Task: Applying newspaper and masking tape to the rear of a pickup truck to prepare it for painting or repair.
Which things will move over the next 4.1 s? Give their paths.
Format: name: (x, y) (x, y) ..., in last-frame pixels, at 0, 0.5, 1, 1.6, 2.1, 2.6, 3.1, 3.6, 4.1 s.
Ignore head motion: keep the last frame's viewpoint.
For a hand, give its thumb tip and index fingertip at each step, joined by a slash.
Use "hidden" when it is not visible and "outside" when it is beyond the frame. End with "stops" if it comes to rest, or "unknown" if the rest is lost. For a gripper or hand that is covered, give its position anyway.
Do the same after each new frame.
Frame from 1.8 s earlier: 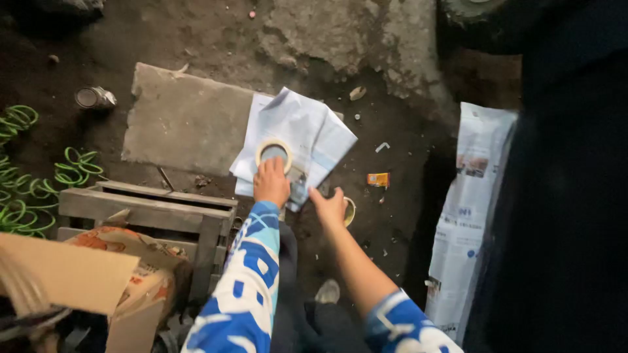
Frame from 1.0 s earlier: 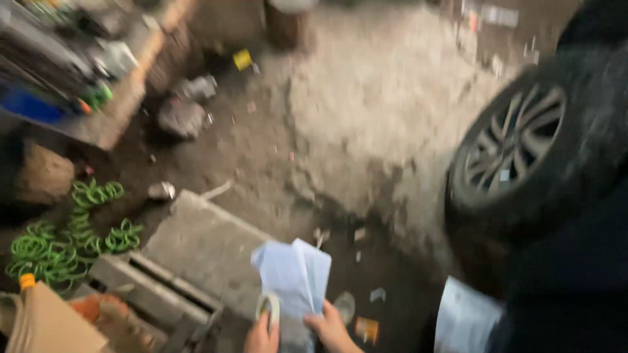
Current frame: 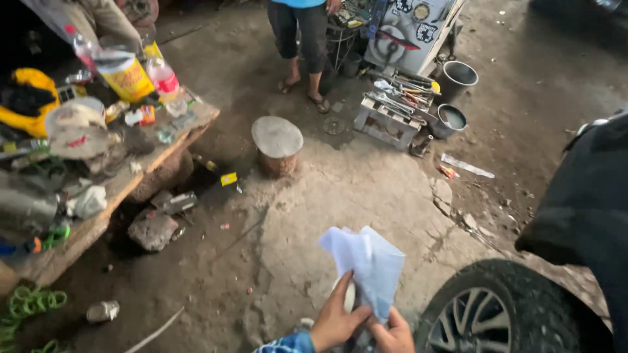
folded newspaper sheets: (371, 272) (406, 194) (466, 118) (491, 62) (522, 52) (578, 67) outside outside outside
thick masking tape roll: (346, 295) (399, 210) (458, 128) (462, 66) (489, 47) (537, 68) (617, 86) hidden hidden
thin masking tape roll: hidden (423, 203) hidden hidden hidden (584, 78) outside outside outside
left hand: (367, 310)/(348, 274) (414, 212)/(394, 193) (465, 130)/(455, 120) (462, 70)/(465, 66) (486, 48)/(489, 51) (531, 68)/(533, 71) (612, 87)/(619, 93) outside outside
right hand: (371, 322)/(369, 303) (415, 220)/(409, 211) (468, 139)/(460, 135) (497, 66)/(494, 69) (526, 55)/(524, 61) (574, 70)/(570, 74) outside outside outside

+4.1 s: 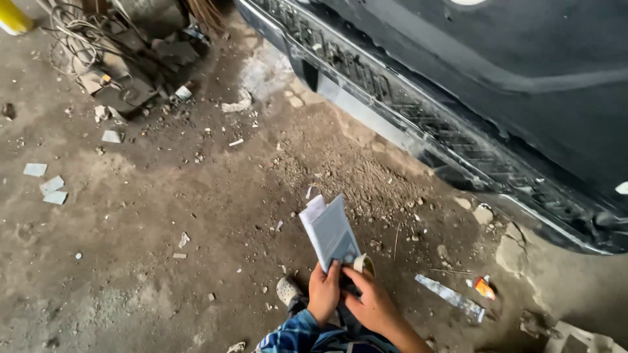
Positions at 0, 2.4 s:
folded newspaper sheets: (332, 235) outside
thin masking tape roll: (364, 268) outside
left hand: (335, 263)/(338, 259) outside
right hand: (344, 294)/(343, 269) outside

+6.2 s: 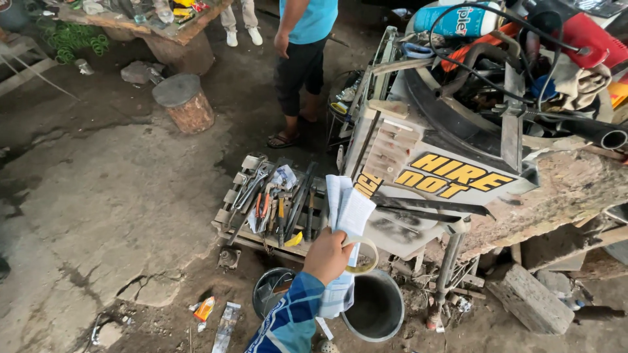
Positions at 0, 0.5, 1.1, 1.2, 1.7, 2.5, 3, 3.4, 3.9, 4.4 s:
folded newspaper sheets: (343, 235) (325, 234) (374, 234) (389, 251) (402, 242) (319, 274) outside outside outside outside
thin masking tape roll: (359, 255) (337, 259) (371, 264) (383, 281) (405, 282) (348, 307) outside outside outside outside
beige cloth rag: (579, 84) (579, 84) (579, 84) (579, 84) (610, 60) (403, 257) outside outside outside outside
left hand: (355, 243)/(343, 241) (327, 254)/(322, 243) (357, 255)/(363, 241) (375, 265)/(379, 258) (394, 270)/(395, 263) (330, 308)/(327, 286) outside outside outside outside

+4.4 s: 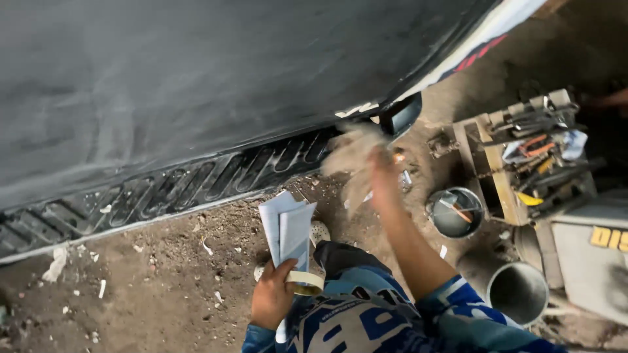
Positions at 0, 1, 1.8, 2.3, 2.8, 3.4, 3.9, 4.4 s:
folded newspaper sheets: (289, 240) (290, 218) (219, 244) (197, 255) (227, 243) (215, 235) (97, 272) (80, 272)
thin masking tape roll: (305, 283) (302, 263) (246, 283) (217, 297) (244, 271) (233, 278) (127, 315) (101, 314)
beige cloth rag: (353, 159) (375, 124) (258, 138) (238, 188) (262, 144) (255, 144) (139, 153) (82, 233)
left hand: (288, 280)/(293, 260) (284, 260)/(293, 241) (231, 283)/(233, 263) (202, 291)/(207, 275) (229, 267)/(233, 252) (215, 275)/(219, 256) (108, 314)/(113, 294) (85, 310)/(92, 294)
right hand: (371, 155)/(366, 156) (378, 150)/(379, 139) (214, 136)/(210, 111) (294, 168)/(288, 168) (271, 153)/(272, 152) (265, 155)/(288, 122) (155, 166)/(157, 153) (160, 232)/(159, 211)

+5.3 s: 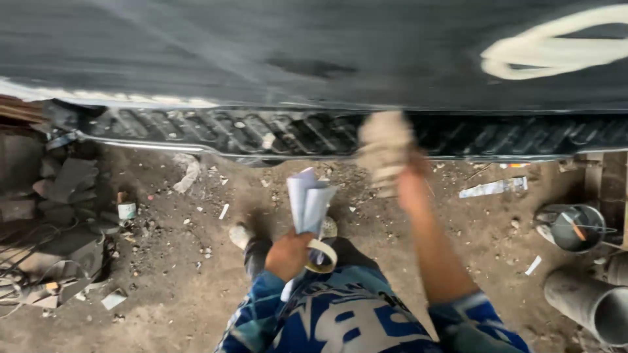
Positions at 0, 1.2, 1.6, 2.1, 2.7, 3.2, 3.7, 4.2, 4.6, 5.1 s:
folded newspaper sheets: (309, 208) (237, 206) (212, 225) (221, 220) (225, 225) (212, 215) (243, 208) (255, 222) (220, 218) (234, 212)
thin masking tape roll: (320, 257) (254, 251) (237, 268) (243, 261) (258, 260) (247, 249) (269, 251) (286, 261) (252, 258) (253, 253)
beige cloth rag: (385, 147) (342, 111) (181, 112) (290, 126) (219, 134) (206, 137) (337, 129) (197, 122) (268, 121) (282, 129)
left hand: (308, 249)/(314, 236) (239, 245)/(245, 229) (221, 266)/(225, 250) (229, 258)/(231, 245) (246, 262)/(246, 249) (234, 248)/(233, 241) (259, 256)/(260, 242) (271, 259)/(272, 251) (237, 254)/(238, 239) (241, 247)/(246, 232)
right hand: (384, 158)/(390, 146) (334, 119)/(343, 113) (205, 127)/(198, 118) (298, 135)/(301, 121) (223, 162)/(216, 148) (232, 142)/(219, 133) (352, 147)/(352, 136) (220, 129)/(209, 120) (279, 117)/(280, 105) (300, 147)/(292, 129)

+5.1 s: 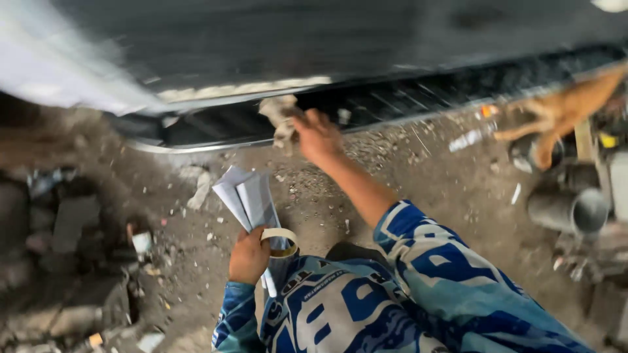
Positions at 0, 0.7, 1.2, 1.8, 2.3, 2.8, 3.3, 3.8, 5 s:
folded newspaper sheets: (250, 208) (408, 228) (532, 263) (611, 280) outside outside outside outside (565, 250)
thin masking tape roll: (279, 243) (397, 267) (513, 287) (583, 295) (612, 248) outside outside outside hidden
beige cloth rag: (281, 117) (423, 283) (514, 307) (573, 318) outside outside outside hidden hidden
left hand: (265, 240)/(266, 225) (392, 253)/(400, 247) (513, 273)/(519, 273) (588, 283)/(592, 284) (616, 238)/(622, 238) outside outside outside (598, 271)/(578, 253)
right hand: (301, 130)/(290, 114) (432, 287)/(428, 280) (518, 318)/(518, 312) (589, 342)/(604, 340) outside outside outside outside (575, 253)/(559, 239)

